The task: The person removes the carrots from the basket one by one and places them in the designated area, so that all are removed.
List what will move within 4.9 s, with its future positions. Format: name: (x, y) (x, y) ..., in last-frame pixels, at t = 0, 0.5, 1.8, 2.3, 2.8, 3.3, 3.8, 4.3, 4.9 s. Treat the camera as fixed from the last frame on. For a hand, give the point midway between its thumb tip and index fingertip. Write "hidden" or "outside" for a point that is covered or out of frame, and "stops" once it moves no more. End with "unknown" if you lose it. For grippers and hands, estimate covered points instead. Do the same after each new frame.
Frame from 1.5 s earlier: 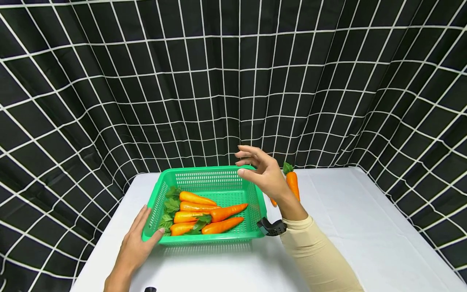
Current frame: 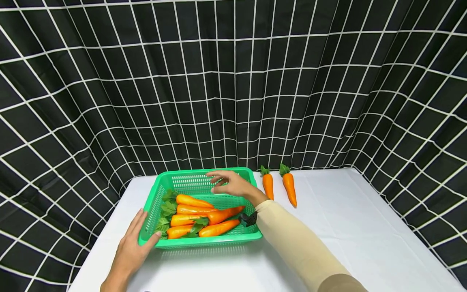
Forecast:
orange carrot with green leaves: (223, 215) (223, 215) (220, 214) (217, 208) (215, 197) (220, 187) (229, 190) (244, 201) (266, 193)
right hand: (214, 184) (213, 206) (215, 213) (211, 203) (212, 188) (220, 175) (232, 174) (247, 184) (268, 177)

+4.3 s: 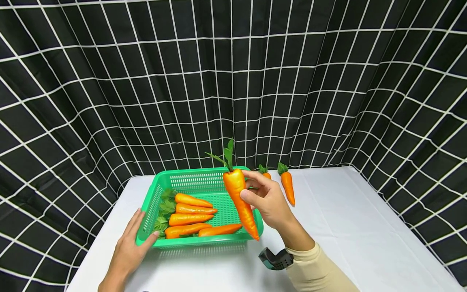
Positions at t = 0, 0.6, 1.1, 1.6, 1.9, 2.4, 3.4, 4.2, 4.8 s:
orange carrot with green leaves: (240, 200) (262, 192) (281, 182) (304, 170) (312, 164) (317, 159) (313, 171) (311, 185) (308, 187)
right hand: (244, 184) (265, 176) (285, 165) (308, 152) (317, 148) (322, 146) (317, 161) (315, 176) (311, 180)

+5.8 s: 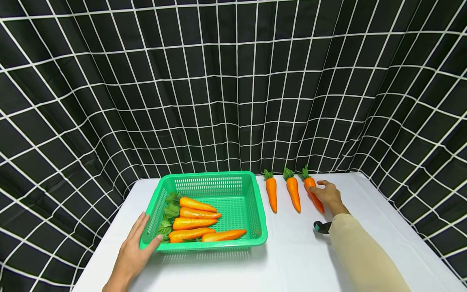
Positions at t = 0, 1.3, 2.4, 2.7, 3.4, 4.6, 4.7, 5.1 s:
right hand: (320, 186) (340, 183) (328, 193) (308, 191) (254, 179) (212, 192) (211, 195) (210, 209)

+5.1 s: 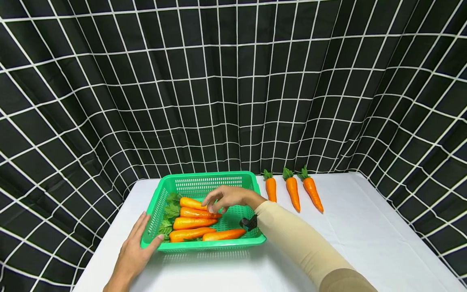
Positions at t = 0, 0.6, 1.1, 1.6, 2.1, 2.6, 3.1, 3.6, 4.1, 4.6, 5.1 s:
orange carrot with green leaves: (223, 235) (223, 235) (222, 236) (223, 239) (221, 237) (216, 231) (212, 224) (210, 212) (213, 201) (219, 194) (233, 199)
right hand: (210, 209) (215, 227) (219, 235) (219, 238) (219, 238) (213, 228) (210, 220) (210, 206) (214, 192) (223, 183) (238, 186)

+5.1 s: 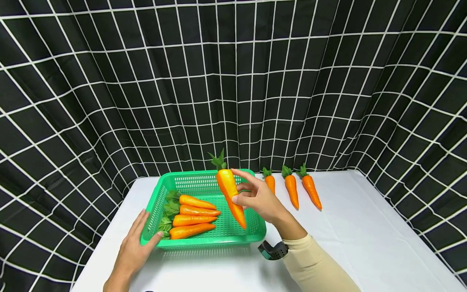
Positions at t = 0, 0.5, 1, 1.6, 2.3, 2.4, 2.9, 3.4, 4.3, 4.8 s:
orange carrot with green leaves: (231, 196) (250, 194) (269, 190) (293, 186) (312, 180) (314, 180) (326, 178) (332, 180) (330, 189) (330, 189)
right hand: (237, 184) (256, 181) (276, 178) (299, 175) (316, 172) (319, 172) (332, 171) (337, 174) (336, 185) (336, 186)

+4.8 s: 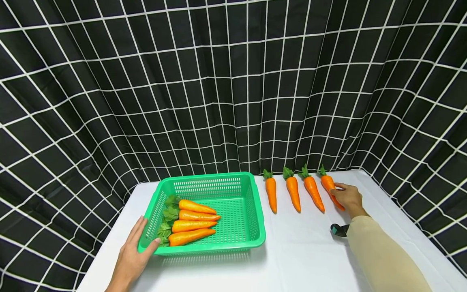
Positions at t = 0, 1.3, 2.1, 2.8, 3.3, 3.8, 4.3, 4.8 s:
right hand: (339, 187) (356, 182) (370, 174) (351, 167) (322, 159) (299, 153) (267, 148) (232, 148)

